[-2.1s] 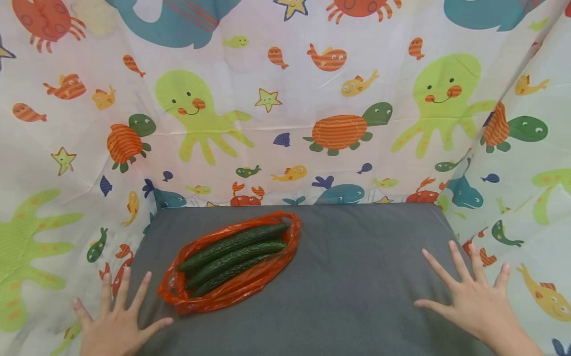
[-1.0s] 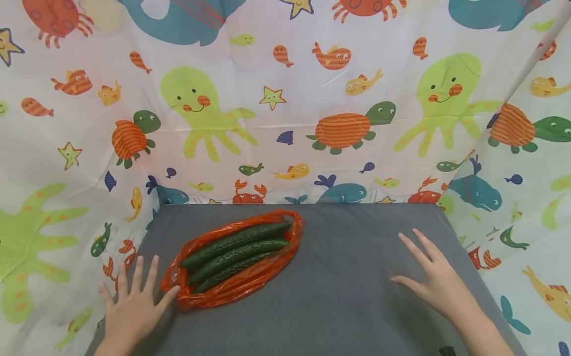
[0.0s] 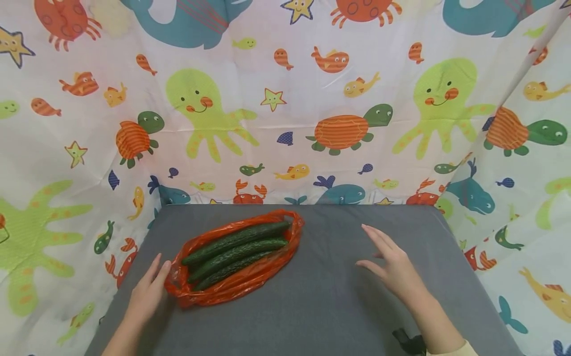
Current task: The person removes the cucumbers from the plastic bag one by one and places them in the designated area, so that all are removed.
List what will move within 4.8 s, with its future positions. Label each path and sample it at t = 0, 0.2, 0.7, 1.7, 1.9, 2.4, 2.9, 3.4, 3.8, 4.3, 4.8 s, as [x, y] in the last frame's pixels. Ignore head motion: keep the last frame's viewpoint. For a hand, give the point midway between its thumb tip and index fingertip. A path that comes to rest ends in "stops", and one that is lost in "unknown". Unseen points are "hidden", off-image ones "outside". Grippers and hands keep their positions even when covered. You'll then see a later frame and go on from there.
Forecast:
slender dark green cucumber: [239, 237] [239, 237] [239, 237] [239, 237] [239, 237] [239, 237] [240, 237] [243, 235] [256, 232] [270, 225] [293, 222]
left hand: [169, 254] [169, 256] [172, 262] [175, 264] [175, 265] stops
right hand: [360, 246] [350, 242] [328, 234] [282, 228] [272, 227] [261, 228] [257, 232] [259, 229] [271, 225] [290, 220] [314, 217]

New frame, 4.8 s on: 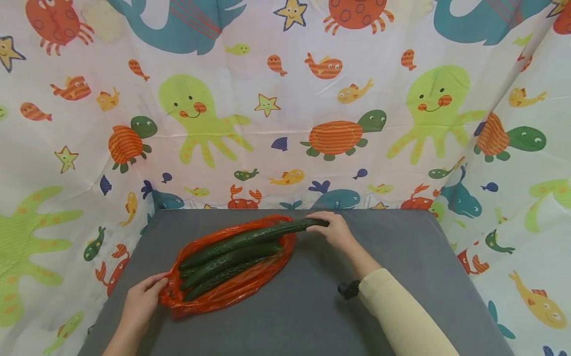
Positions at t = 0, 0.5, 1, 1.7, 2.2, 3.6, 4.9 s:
slender dark green cucumber: [287, 227] [312, 225] [336, 224] [351, 228] [354, 230] stops
right hand: [308, 222] [330, 221] [356, 222] [372, 227] [371, 228] [353, 210] [273, 223]

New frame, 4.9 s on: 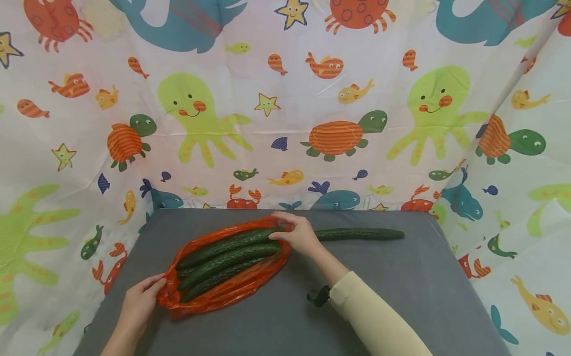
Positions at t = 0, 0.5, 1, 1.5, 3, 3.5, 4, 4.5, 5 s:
curved green cucumber: [227, 259] [227, 259] [227, 259] [227, 259] [259, 230] [309, 227] [347, 236] [355, 241] [355, 242]
right hand: [272, 224] [247, 239] [243, 253] [238, 255] [271, 226] [322, 225] [352, 236] [360, 240] [357, 236]

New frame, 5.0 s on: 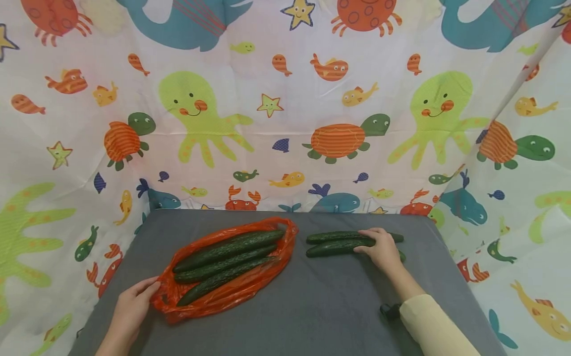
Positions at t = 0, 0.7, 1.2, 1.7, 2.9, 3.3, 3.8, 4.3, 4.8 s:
left hand: [164, 275] [166, 275] [166, 274] [166, 275] [168, 270] [168, 269] [169, 268] [170, 268] [173, 264]
right hand: [358, 239] [344, 231] [332, 228] [318, 226] [269, 222] [254, 228] [242, 238] stops

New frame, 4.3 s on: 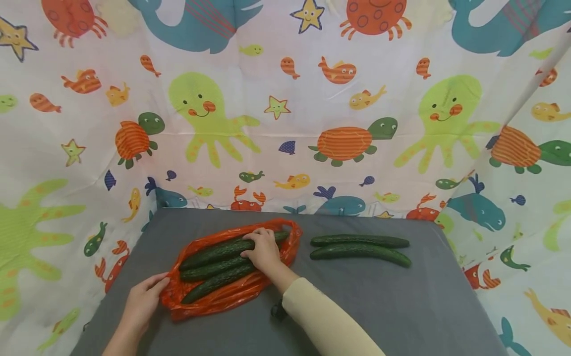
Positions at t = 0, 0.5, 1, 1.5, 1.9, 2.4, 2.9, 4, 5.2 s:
long bumpy green cucumber: [234, 247] [236, 248] [234, 245] [238, 234] [261, 226] [316, 234] [355, 255] [360, 260] [360, 261]
right hand: [244, 244] [245, 243] [242, 239] [249, 229] [273, 222] [328, 232] [364, 252] [375, 256] [333, 240]

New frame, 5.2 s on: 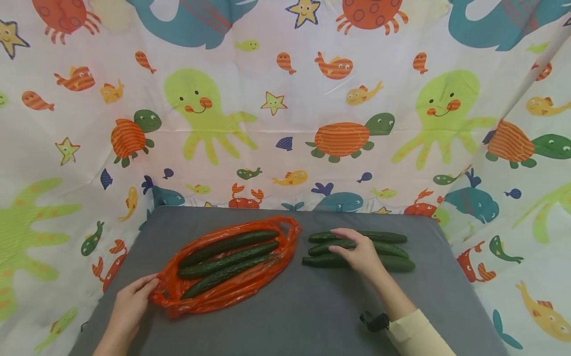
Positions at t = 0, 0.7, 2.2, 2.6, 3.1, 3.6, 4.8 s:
tapered dark green cucumber: [228, 272] [228, 272] [230, 274] [232, 266] [232, 246] [267, 243] [367, 271]
right hand: [331, 239] [259, 243] [243, 268] [242, 258] [242, 242] [282, 241] [374, 271]

